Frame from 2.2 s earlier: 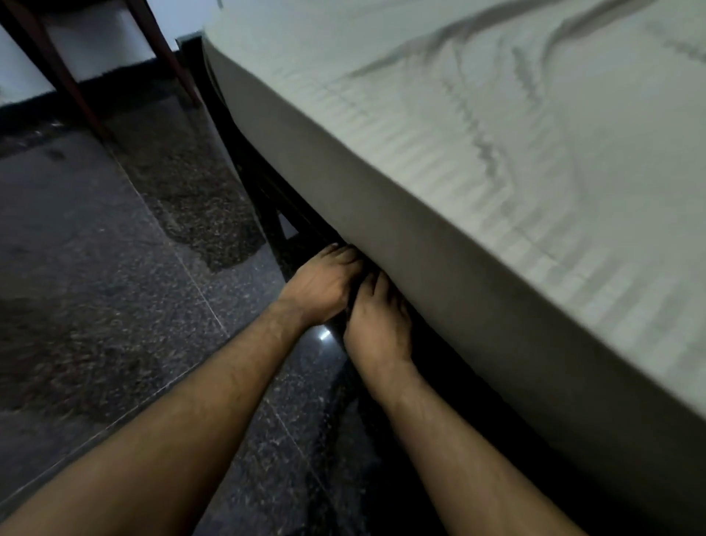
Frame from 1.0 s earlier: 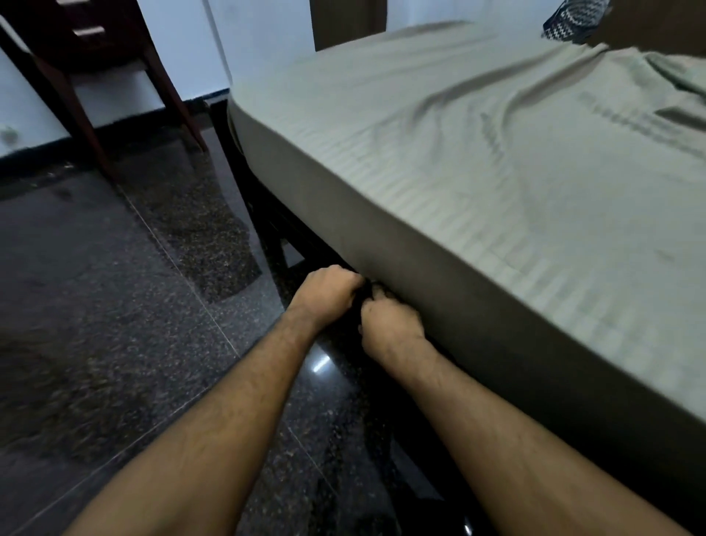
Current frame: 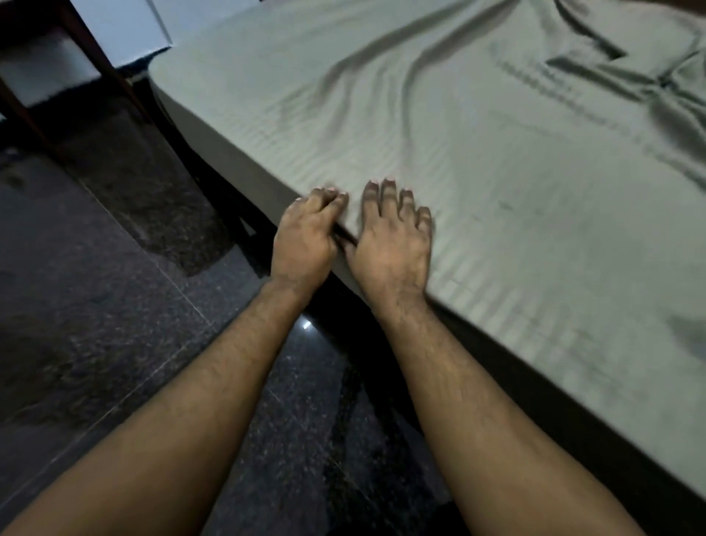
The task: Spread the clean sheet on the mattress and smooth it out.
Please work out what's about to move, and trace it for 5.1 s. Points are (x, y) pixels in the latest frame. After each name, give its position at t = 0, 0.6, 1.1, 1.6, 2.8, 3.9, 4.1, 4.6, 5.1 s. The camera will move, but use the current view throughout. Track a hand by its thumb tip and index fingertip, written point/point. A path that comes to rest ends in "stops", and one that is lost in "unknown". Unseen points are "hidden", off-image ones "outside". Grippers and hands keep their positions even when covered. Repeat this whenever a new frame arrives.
olive striped bed sheet: (529, 188) (448, 39) (448, 39) (448, 39) (448, 39) (448, 39) (448, 39) (384, 77) (369, 81)

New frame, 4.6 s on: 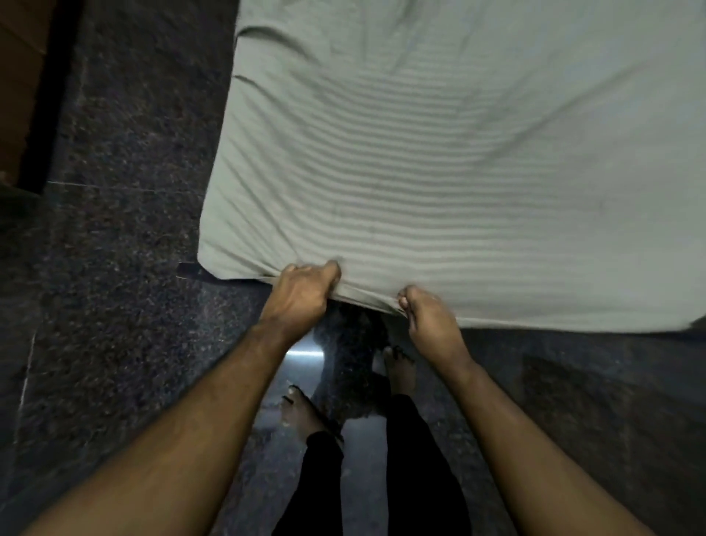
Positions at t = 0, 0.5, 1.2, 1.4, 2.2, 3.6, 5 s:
olive striped bed sheet: (452, 133) (460, 151) (467, 83) (516, 46) (516, 46) (516, 46) outside
left hand: (324, 287)/(328, 284) (328, 285)/(321, 289) (269, 274)/(269, 278) (99, 222)/(129, 230) unknown
right hand: (407, 305)/(405, 310) (389, 311)/(386, 293) (309, 276)/(317, 267) (155, 210)/(179, 196) unknown

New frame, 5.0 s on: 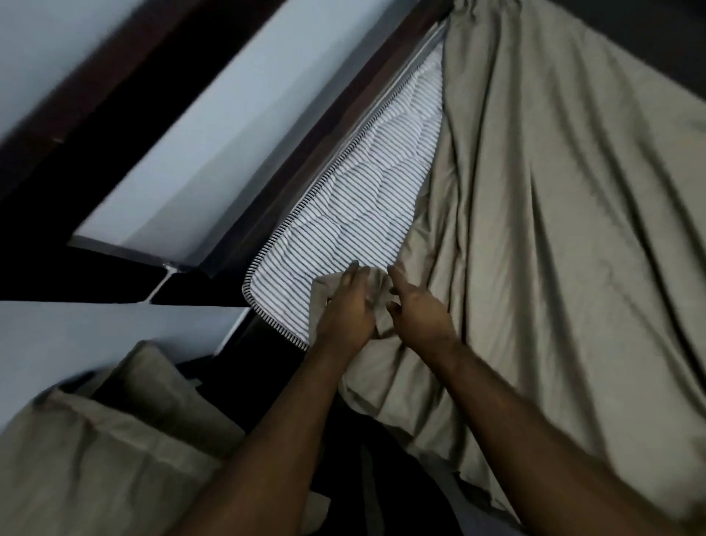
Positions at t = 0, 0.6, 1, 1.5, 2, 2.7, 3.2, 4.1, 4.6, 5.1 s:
olive striped bed sheet: (563, 254) (553, 250) (557, 231) (525, 229) (473, 239) (474, 236) (466, 212) (406, 239) (427, 222) (440, 240)
left hand: (383, 293)/(367, 269) (308, 283)/(324, 265) (185, 244)/(210, 286) (117, 301)/(150, 315) (161, 300)/(150, 294) (201, 323)/(206, 320) (149, 340)/(154, 335) (181, 323)/(147, 332) (244, 315)/(246, 318) (222, 317)/(216, 317)
right hand: (388, 303)/(392, 267) (353, 289)/(360, 226) (227, 293)/(220, 267) (226, 268)/(200, 230) (176, 272)/(144, 231) (240, 234)/(215, 214) (225, 278)/(193, 216) (214, 317)/(224, 312) (234, 318)/(237, 306) (304, 295)/(299, 270)

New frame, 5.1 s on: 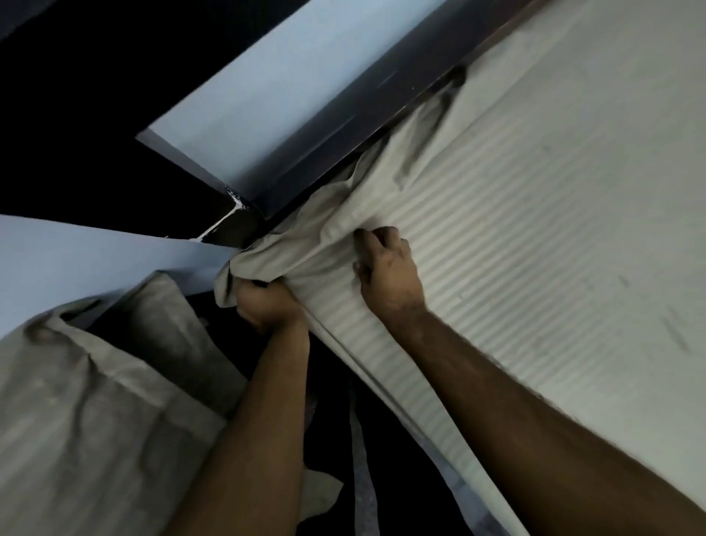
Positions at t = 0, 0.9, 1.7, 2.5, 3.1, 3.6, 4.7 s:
olive striped bed sheet: (552, 243) (550, 204) (562, 234) (606, 361) (566, 431) (493, 378) (489, 369)
left hand: (257, 265)/(248, 262) (373, 224)/(329, 190) (365, 228)/(338, 191) (423, 381)/(426, 344) (424, 480)/(431, 449) (409, 406)/(404, 396) (376, 369)/(379, 361)
right hand: (360, 263)/(359, 232) (372, 178)/(368, 141) (392, 206)/(403, 164) (445, 388)/(453, 354) (442, 500)/(446, 472) (414, 431)/(416, 407) (389, 398)/(385, 380)

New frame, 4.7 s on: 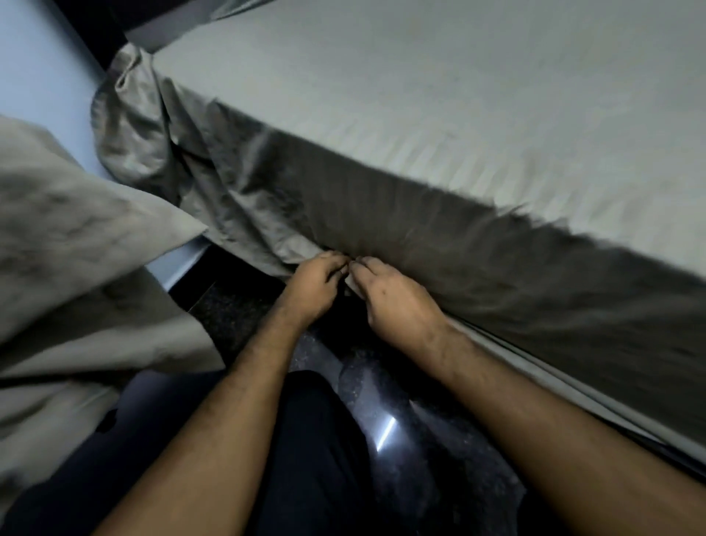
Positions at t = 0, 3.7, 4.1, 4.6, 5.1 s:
olive striped bed sheet: (463, 155) (401, 103) (455, 107) (468, 103) (519, 128)
left hand: (341, 275)/(347, 274) (250, 197)/(247, 199) (325, 246)/(322, 245) (326, 252)/(324, 258) (486, 315)/(455, 332)
right hand: (368, 296)/(350, 269) (308, 266)/(292, 239) (368, 316)/(354, 275) (369, 325)/(374, 278) (478, 403)/(465, 357)

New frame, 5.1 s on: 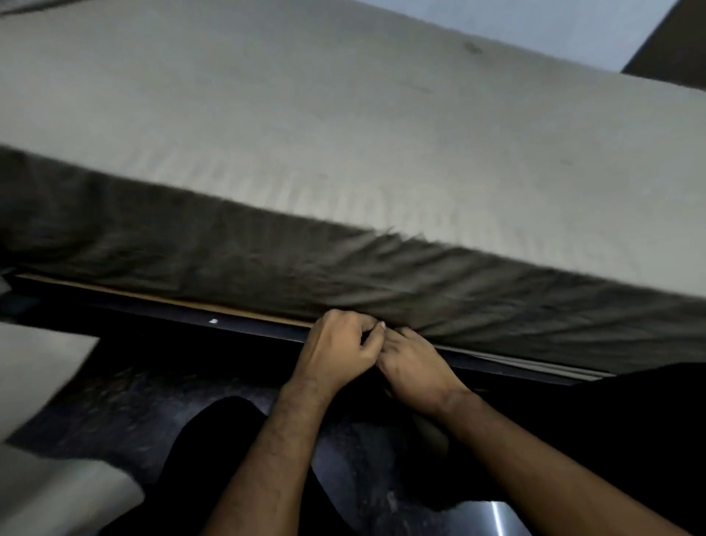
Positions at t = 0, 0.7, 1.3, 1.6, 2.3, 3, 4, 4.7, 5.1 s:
olive striped bed sheet: (364, 166) (426, 179) (412, 200) (424, 206) (421, 183) (425, 198) (444, 179) (490, 192) (421, 152)
left hand: (381, 323)/(360, 345) (430, 359)/(428, 349) (428, 347)/(425, 345) (411, 342)/(416, 332) (433, 359)/(418, 346) (441, 355)/(425, 346) (432, 339)/(411, 354) (487, 340)/(490, 328) (398, 272)/(405, 243)
right hand: (390, 398)/(368, 363) (441, 367)/(439, 349) (451, 366)/(441, 345) (448, 365)/(443, 351) (452, 357)/(448, 358) (445, 370)/(439, 347) (447, 345)/(453, 360) (489, 369)/(480, 353) (418, 253)/(428, 263)

